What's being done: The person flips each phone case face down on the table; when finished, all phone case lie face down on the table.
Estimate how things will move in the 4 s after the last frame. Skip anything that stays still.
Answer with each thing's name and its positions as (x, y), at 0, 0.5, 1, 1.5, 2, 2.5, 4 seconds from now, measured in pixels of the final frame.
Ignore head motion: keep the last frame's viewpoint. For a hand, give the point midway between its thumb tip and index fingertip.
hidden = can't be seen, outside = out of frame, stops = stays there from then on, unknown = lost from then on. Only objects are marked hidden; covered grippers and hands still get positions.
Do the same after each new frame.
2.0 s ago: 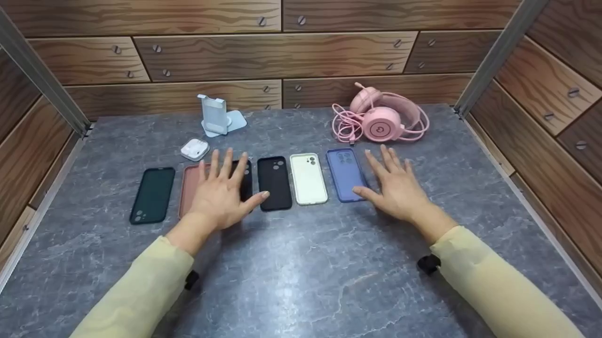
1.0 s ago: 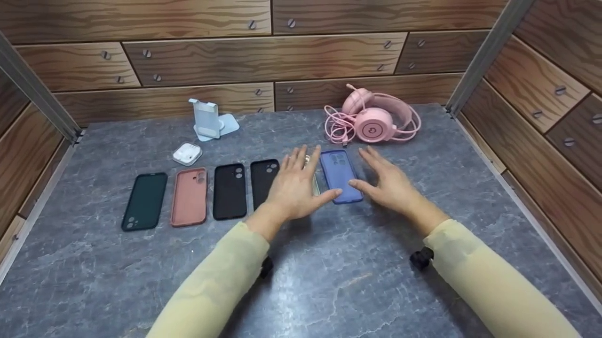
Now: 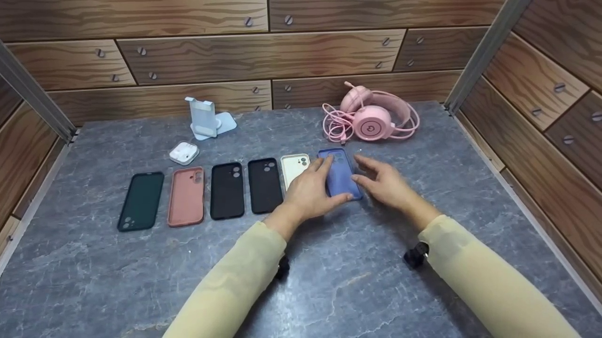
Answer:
left hand: (348, 178) (349, 180) (349, 179) (348, 180) (347, 188) (343, 183) (336, 175)

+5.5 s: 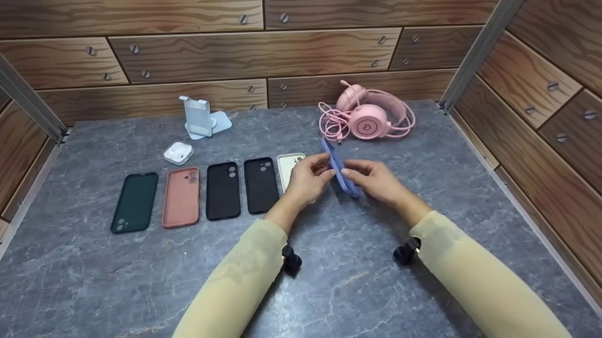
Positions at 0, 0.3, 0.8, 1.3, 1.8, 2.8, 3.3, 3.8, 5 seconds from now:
left hand: (341, 168) (340, 167) (341, 166) (347, 169) (349, 171) (353, 179) (349, 179) (347, 179) (343, 181)
right hand: (351, 171) (349, 171) (348, 167) (350, 164) (350, 165) (359, 162) (360, 161) (361, 161) (361, 166)

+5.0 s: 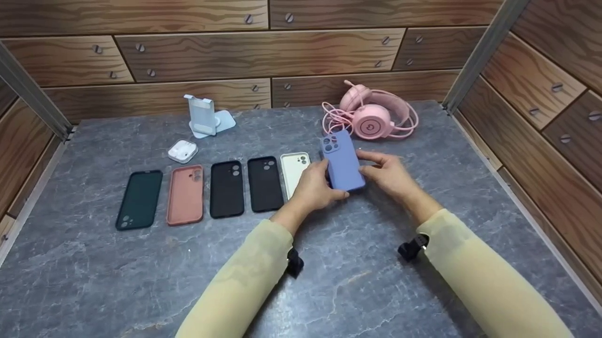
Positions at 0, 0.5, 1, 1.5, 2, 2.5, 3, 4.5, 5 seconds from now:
left hand: (346, 180) (348, 187) (347, 188) (347, 187) (347, 191) (347, 196) (347, 190) (305, 194) (306, 191)
right hand: (364, 166) (364, 171) (365, 175) (366, 177) (366, 178) (365, 179) (367, 176) (325, 188) (325, 189)

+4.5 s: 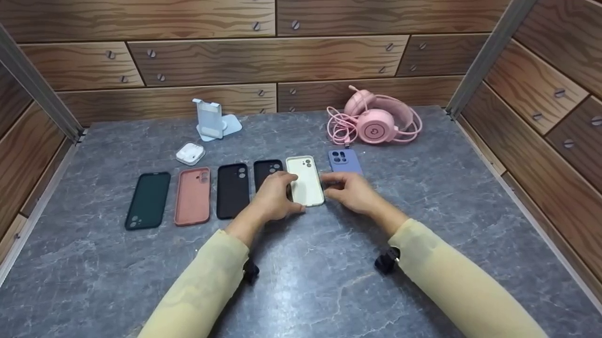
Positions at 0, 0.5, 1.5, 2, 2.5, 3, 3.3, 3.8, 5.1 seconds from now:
left hand: (310, 197) (311, 194) (311, 194) (311, 191) (310, 188) (310, 188) (309, 187) (310, 188) (318, 183)

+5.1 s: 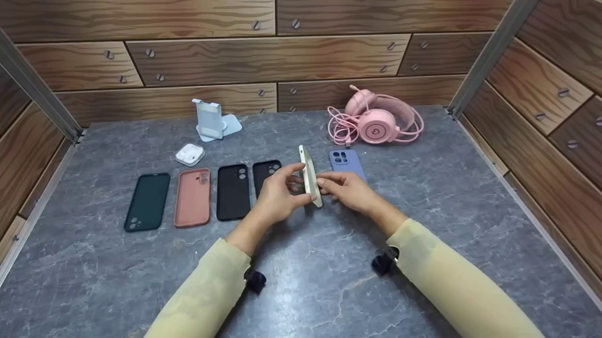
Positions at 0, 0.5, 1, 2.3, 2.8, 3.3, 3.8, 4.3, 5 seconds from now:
left hand: (319, 184) (324, 186) (325, 187) (332, 192) (328, 192) (328, 190) (325, 189) (320, 189) (318, 192)
right hand: (325, 183) (326, 173) (321, 171) (328, 173) (332, 172) (334, 169) (336, 168) (334, 172) (333, 179)

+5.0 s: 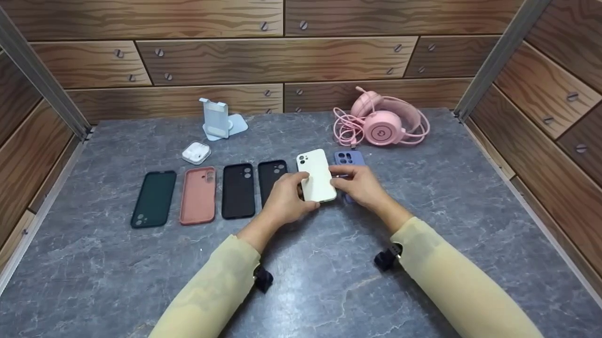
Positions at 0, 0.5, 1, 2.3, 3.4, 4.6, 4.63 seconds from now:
left hand: (323, 193) (322, 201) (321, 205) (322, 204) (311, 191) (280, 200) (281, 200)
right hand: (337, 180) (337, 183) (337, 185) (336, 196) (337, 189) (300, 196) (299, 197)

